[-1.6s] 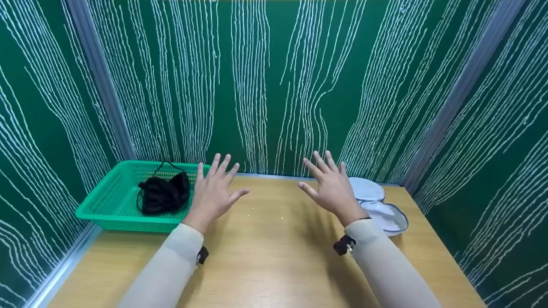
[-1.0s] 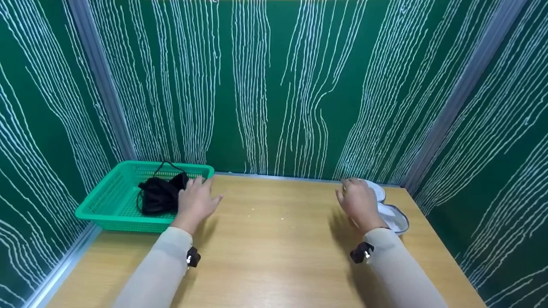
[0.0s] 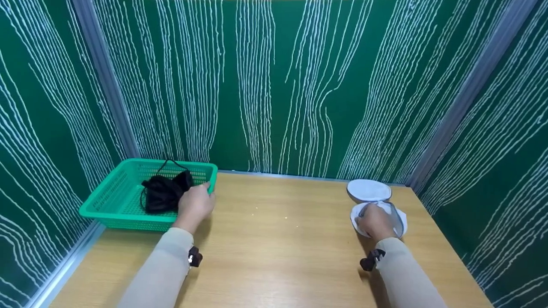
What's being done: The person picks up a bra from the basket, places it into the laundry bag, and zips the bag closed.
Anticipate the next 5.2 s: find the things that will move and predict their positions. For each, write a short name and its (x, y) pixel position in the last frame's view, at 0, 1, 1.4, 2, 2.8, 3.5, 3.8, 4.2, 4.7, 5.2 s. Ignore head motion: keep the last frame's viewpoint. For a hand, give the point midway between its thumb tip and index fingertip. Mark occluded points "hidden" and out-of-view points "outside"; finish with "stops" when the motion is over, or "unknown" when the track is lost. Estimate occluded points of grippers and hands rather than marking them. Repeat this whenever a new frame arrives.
white mesh laundry bag: (378, 210) (374, 214) (363, 214) (352, 213) (333, 214) (317, 214) (312, 214) (305, 214) (298, 214) (294, 214)
right hand: (369, 218) (362, 216) (352, 213) (340, 215) (323, 219) (307, 216) (302, 216) (295, 217) (289, 221) (284, 219)

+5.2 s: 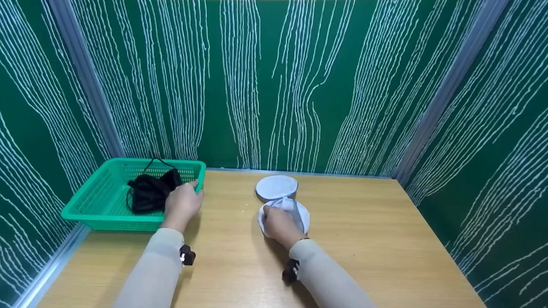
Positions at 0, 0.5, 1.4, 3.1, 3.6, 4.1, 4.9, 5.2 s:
black bra: (152, 192) (152, 192) (152, 192) (154, 187) (153, 186) (151, 185) (181, 148) (216, 154)
left hand: (210, 183) (211, 182) (212, 182) (183, 204) unknown
right hand: (274, 213) (274, 215) (314, 204) (305, 204) (304, 203) (303, 203) stops

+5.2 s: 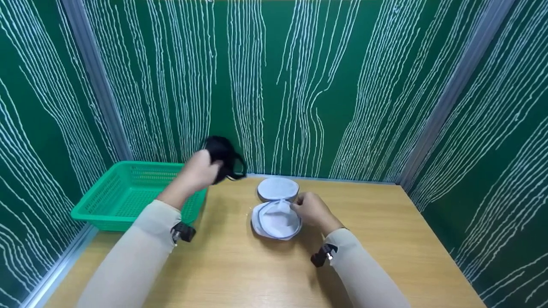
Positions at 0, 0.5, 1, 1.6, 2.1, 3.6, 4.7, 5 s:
black bra: (222, 157) (263, 187) (277, 216) (275, 226) (276, 222) (270, 221) (274, 215) (275, 214)
left hand: (231, 160) (274, 187) (292, 210) (294, 218) (291, 220) (270, 210) (271, 192) (268, 194)
right hand: (303, 206) (302, 207) (300, 205) (301, 204) (300, 199) (280, 211) (276, 211) (277, 193)

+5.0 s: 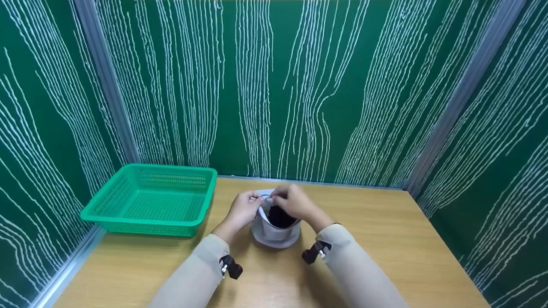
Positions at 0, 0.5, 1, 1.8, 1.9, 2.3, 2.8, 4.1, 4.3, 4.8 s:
left hand: (274, 198) (274, 197) (271, 198) (271, 199) (271, 199) (270, 199) (270, 199) (274, 201) (273, 199) (285, 191)
right hand: (284, 197) (311, 183) (301, 188) (307, 189) (307, 189) (312, 184) (314, 182) (311, 200) (307, 200) (302, 201)

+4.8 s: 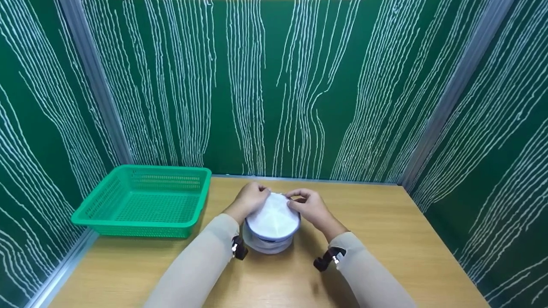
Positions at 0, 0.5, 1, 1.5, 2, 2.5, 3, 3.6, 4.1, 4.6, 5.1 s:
left hand: (281, 189) (283, 196) (282, 194) (280, 193) (269, 190) (275, 192) (289, 194) (272, 194) (264, 199) (283, 192) (285, 194)

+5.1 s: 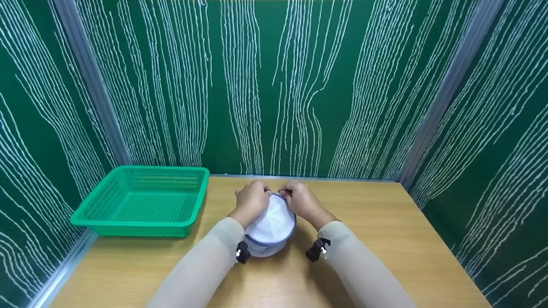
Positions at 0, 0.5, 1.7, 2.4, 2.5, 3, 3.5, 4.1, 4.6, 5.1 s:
left hand: (282, 192) (275, 190) (277, 188) (285, 191) (283, 191) (272, 193) (269, 195) (283, 190) (282, 192) (270, 191)

